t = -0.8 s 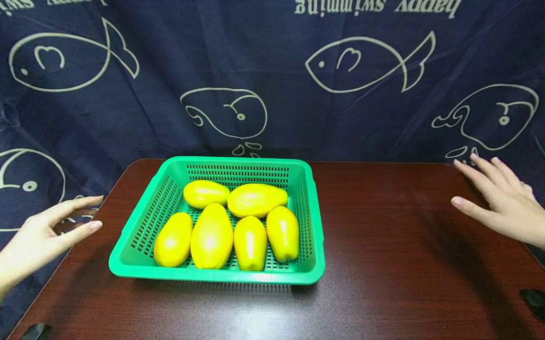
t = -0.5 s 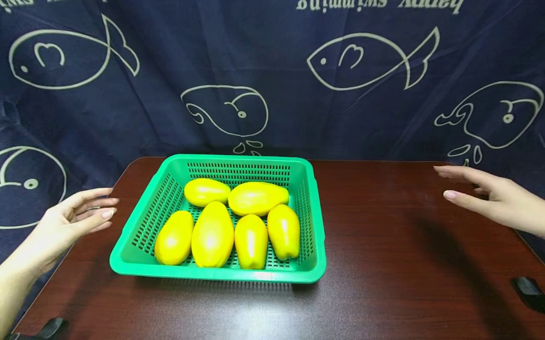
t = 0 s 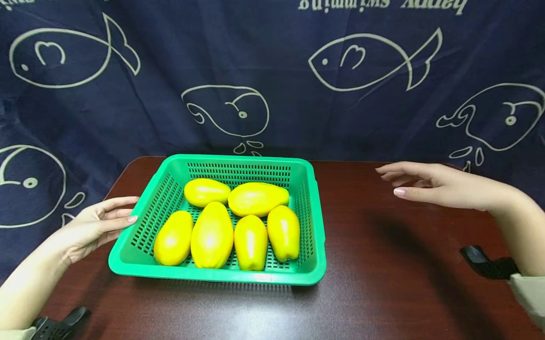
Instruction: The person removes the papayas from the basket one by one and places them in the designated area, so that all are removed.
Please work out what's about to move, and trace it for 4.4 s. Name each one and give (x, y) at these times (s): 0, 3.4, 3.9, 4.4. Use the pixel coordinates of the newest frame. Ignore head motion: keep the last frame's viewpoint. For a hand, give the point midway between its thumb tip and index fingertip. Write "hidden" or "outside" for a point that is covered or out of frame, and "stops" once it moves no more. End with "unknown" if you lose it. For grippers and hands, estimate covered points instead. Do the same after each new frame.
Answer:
right hand: (392, 183) (254, 188) (257, 194) (258, 195)

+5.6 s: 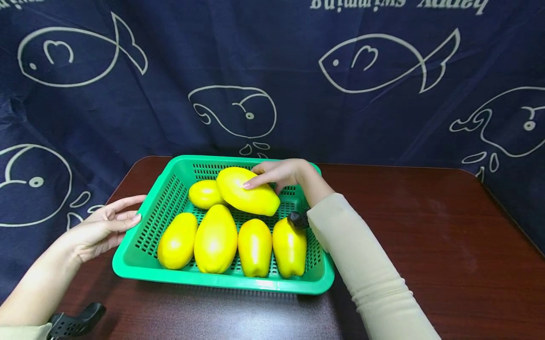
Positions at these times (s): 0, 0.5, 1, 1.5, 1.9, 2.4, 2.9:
large yellow papaya: (248, 191) (243, 179) (230, 182) (242, 201) (241, 201) (240, 193) (241, 177)
right hand: (250, 184) (246, 173) (251, 166) (247, 188) (242, 194) (243, 185) (248, 167)

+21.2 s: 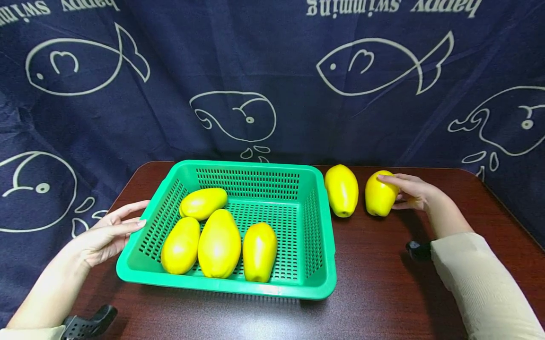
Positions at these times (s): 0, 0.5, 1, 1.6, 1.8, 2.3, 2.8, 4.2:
small yellow papaya: (381, 194) (376, 190) (373, 190) (369, 188) stops
right hand: (384, 179) (379, 176) (379, 175) (379, 176) (380, 176) (386, 173) (379, 160) (261, 176)

